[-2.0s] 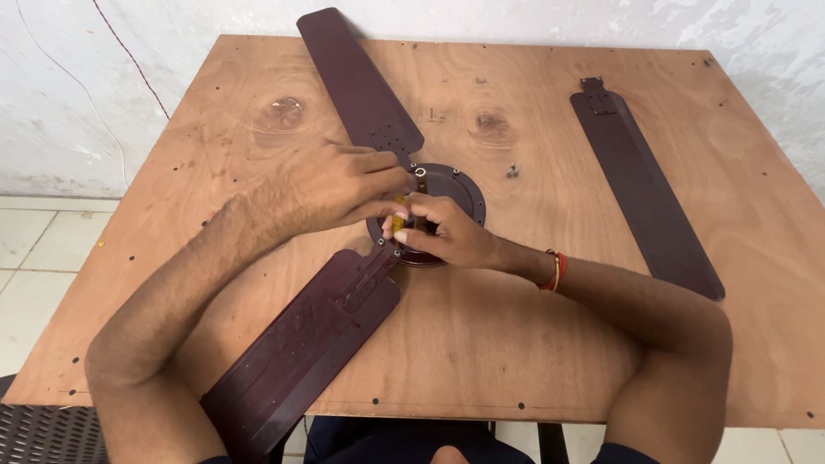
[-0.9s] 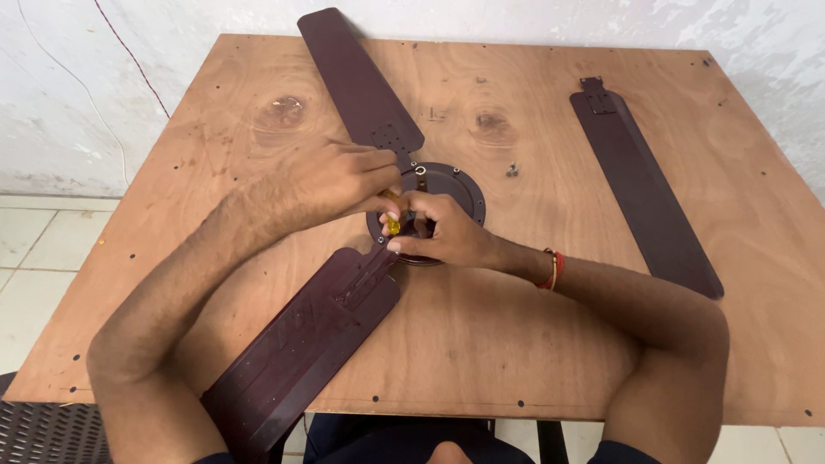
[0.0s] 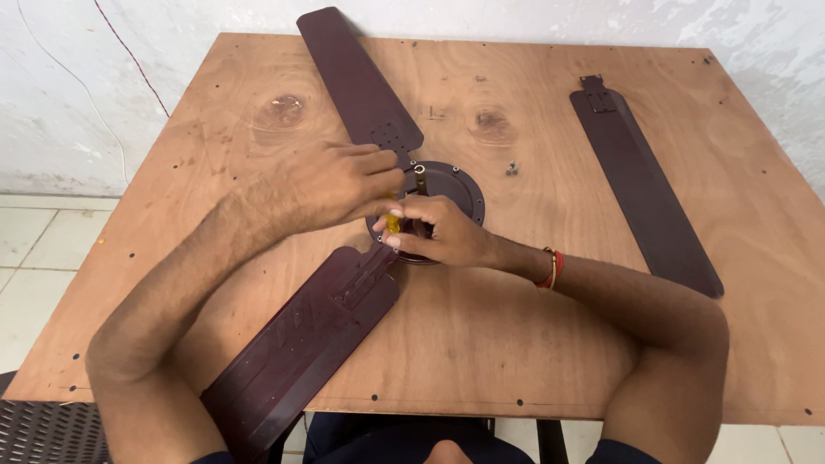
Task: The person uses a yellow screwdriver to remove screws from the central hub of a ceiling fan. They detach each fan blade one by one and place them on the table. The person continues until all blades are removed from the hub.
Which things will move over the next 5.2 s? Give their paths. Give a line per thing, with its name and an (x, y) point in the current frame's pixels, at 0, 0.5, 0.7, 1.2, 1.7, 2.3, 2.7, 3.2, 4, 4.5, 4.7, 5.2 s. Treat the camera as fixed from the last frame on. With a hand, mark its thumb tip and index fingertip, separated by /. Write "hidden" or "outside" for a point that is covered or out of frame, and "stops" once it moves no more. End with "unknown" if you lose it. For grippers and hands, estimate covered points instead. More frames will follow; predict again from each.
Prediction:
yellow screwdriver: (393, 220) (392, 213) (389, 218) (393, 217) (391, 220) (392, 222) (424, 180) (438, 169) (455, 195) (461, 199) (480, 159) (501, 144)
small metal screw: (397, 250) (397, 250) (397, 250) (397, 250) (397, 250) (397, 250) (397, 250) (403, 232) (413, 202) (412, 200) (434, 191) (475, 175)
left hand: (395, 213)/(376, 189) (385, 225)/(392, 189) (396, 217)/(368, 190) (399, 215)/(395, 180) (406, 213)/(365, 186) (404, 220)/(370, 184) (379, 249)/(380, 223) (396, 256)/(397, 243) (403, 212)/(403, 185) (409, 203)/(404, 183) (411, 203)/(421, 154) (403, 204)/(416, 176)
right hand: (392, 241)/(379, 222) (394, 231)/(387, 226) (394, 228)/(379, 225) (396, 226)/(385, 223) (393, 231)/(372, 212) (390, 237)/(386, 229) (421, 192)/(408, 193) (436, 177)/(422, 181) (422, 197)/(415, 200) (420, 194)/(420, 187) (438, 153)/(438, 144) (509, 157)/(511, 150)

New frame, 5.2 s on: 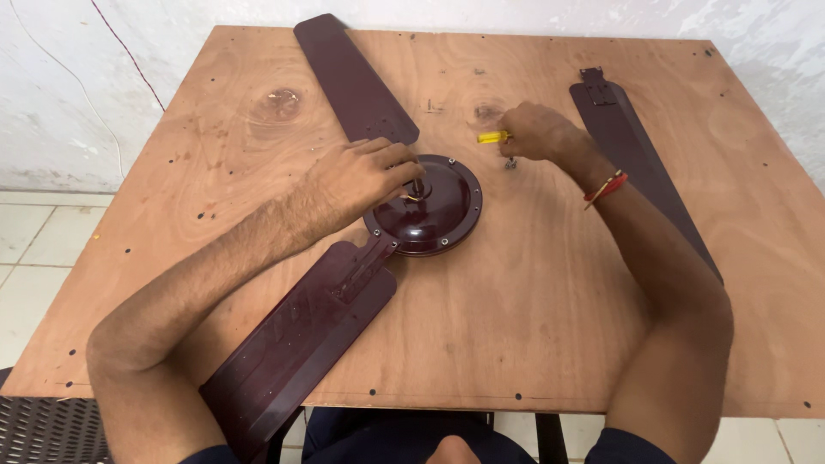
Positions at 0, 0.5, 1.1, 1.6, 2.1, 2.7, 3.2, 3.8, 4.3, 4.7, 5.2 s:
yellow screwdriver: (500, 137) (502, 139) (415, 163) (378, 196) (376, 197) (369, 190) (370, 196) stops
small metal screw: (473, 168) (502, 157) stops
left hand: (400, 199)/(414, 170) (404, 196)/(410, 174) (398, 178)/(431, 134) (364, 184)/(387, 168) (355, 181)/(372, 168) (371, 173)/(345, 157) (382, 190)/(356, 160) (380, 181)/(359, 161) (369, 183)/(369, 160) (382, 184)/(343, 163) (383, 187)/(352, 158)
right hand: (508, 150)/(511, 142) (505, 150)/(512, 141) (403, 181)/(405, 154) (376, 212)/(374, 199) (372, 219)/(373, 198) (371, 209)/(379, 201) (371, 216)/(373, 197) (373, 219)/(384, 199) (378, 208)/(373, 199) (378, 213)/(364, 188) (379, 213)/(375, 192)

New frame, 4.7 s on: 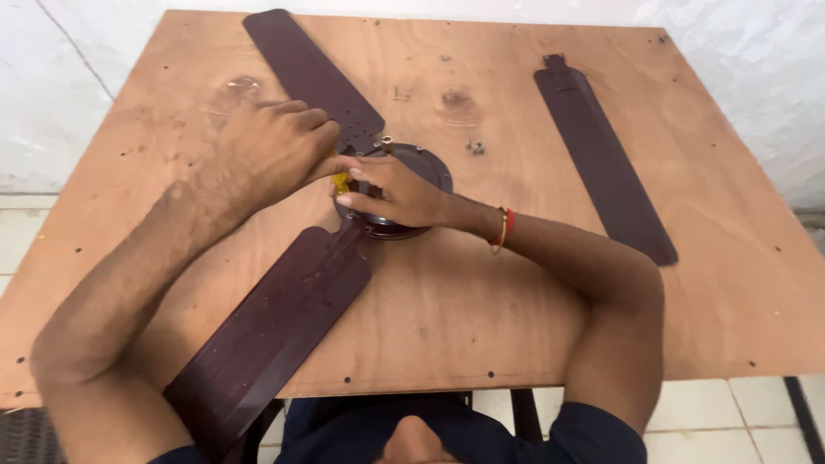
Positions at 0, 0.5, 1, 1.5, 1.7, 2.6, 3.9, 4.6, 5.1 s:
left hand: (351, 169)/(310, 147) (352, 172)/(319, 142) (334, 174)/(324, 148) (338, 167)/(308, 136) (337, 169)/(315, 140) (347, 180)/(319, 147) (335, 167)/(339, 143) (332, 174)/(336, 145) (349, 178)/(320, 136)
right hand: (347, 199)/(332, 173) (348, 199)/(344, 177) (346, 216)/(350, 190) (355, 228)/(352, 198) (350, 216)/(356, 199) (349, 213)/(353, 201) (351, 212)/(352, 200) stops

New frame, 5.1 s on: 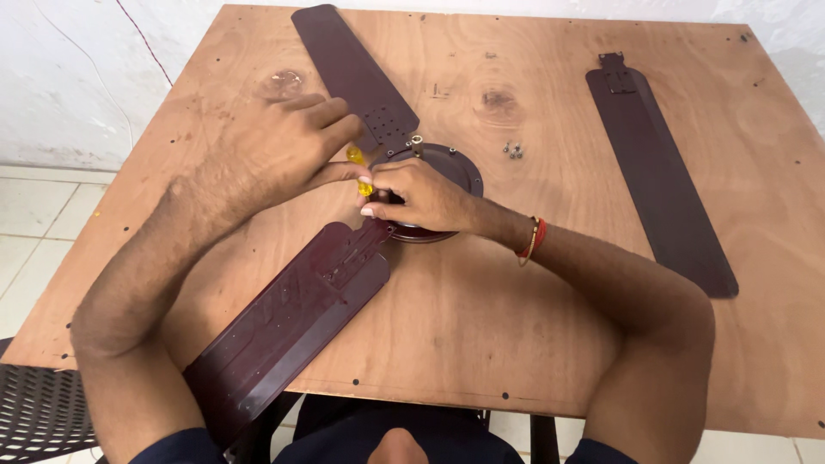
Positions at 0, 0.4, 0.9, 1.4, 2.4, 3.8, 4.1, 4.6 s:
yellow screwdriver: (363, 182) (362, 183) (347, 168) (349, 173) (352, 180) (351, 184) stops
left hand: (365, 179)/(339, 137) (368, 171)/(325, 150) (353, 150)/(297, 138) (353, 156)/(302, 142) (357, 165)/(310, 142) (359, 171)/(317, 149) (361, 171)/(320, 147) (355, 169)/(312, 146)
right hand: (369, 215)/(365, 202) (369, 216)/(365, 203) (375, 219)/(372, 208) (378, 219)/(377, 208) (378, 222)/(374, 207) (376, 221)/(376, 211) (376, 225)/(375, 214) (380, 233)/(375, 225)

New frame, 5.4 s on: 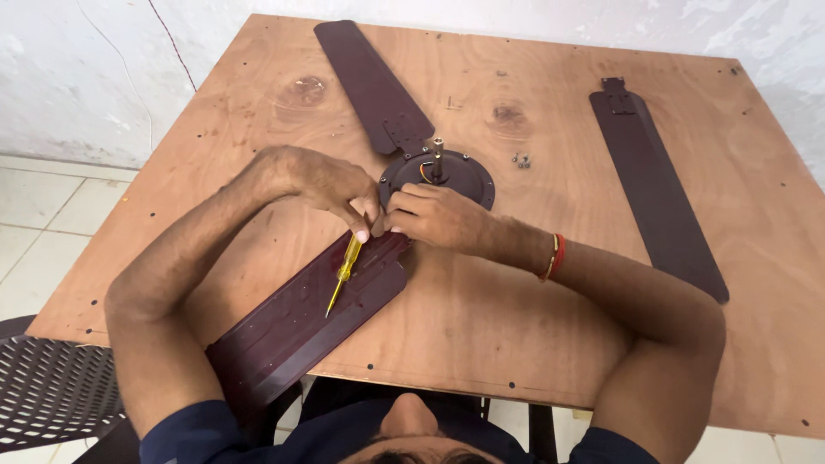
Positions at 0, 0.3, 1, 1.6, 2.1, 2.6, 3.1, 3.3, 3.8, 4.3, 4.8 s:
yellow screwdriver: (346, 271) (350, 282) (383, 300) (380, 298) (401, 293) (404, 297) (403, 299) (403, 299) (421, 290) (417, 293) (383, 176)
maroon fan blade: (303, 322) (305, 330) (290, 351) (279, 354) (274, 352) (274, 351) (274, 352) (274, 351) (272, 358) stops
small metal screw: hidden hidden hidden hidden hidden hidden hidden hidden (540, 139) (528, 157) (527, 161)
left hand: (361, 244)/(369, 232) (374, 253)/(370, 249) (400, 268)/(380, 261) (386, 259)/(379, 264) (393, 255)/(401, 256) (395, 259)/(400, 260) (395, 259)/(400, 262) (396, 260)/(400, 260) (410, 252)/(412, 260) (406, 252)/(414, 261) (377, 135)/(397, 134)
right hand: (408, 234)/(396, 228) (413, 244)/(403, 235) (447, 266)/(440, 257) (452, 268)/(444, 259) (456, 264)/(455, 258) (459, 261)/(456, 257) (459, 263)/(453, 254) (456, 247)/(456, 242) (544, 140)/(540, 132) (535, 158)/(536, 152) (550, 89)/(550, 86)

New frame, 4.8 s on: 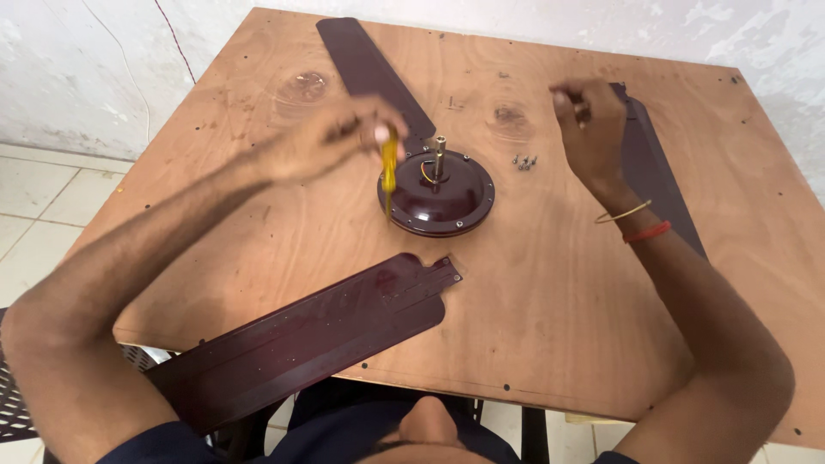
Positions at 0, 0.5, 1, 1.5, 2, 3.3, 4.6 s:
yellow screwdriver: (389, 174) (387, 108) (422, 116) (470, 81) (470, 85) (444, 150) (448, 149)
fan motor hub with attached blade: (436, 192) (436, 192) (436, 192) (438, 196) (442, 200) (455, 233) (457, 234)
left hand: (385, 132)/(405, 133) (387, 89)/(389, 77) (415, 101)/(421, 91) (449, 173)/(447, 137) (458, 163)/(436, 160) (451, 133)/(457, 113) (462, 131)/(450, 118)
right hand: (558, 93)/(558, 90) (375, 115)/(387, 85) (412, 123)/(422, 106) (458, 73)/(469, 64) (457, 67)/(459, 57) (444, 141)/(443, 134) (442, 150)/(445, 135)

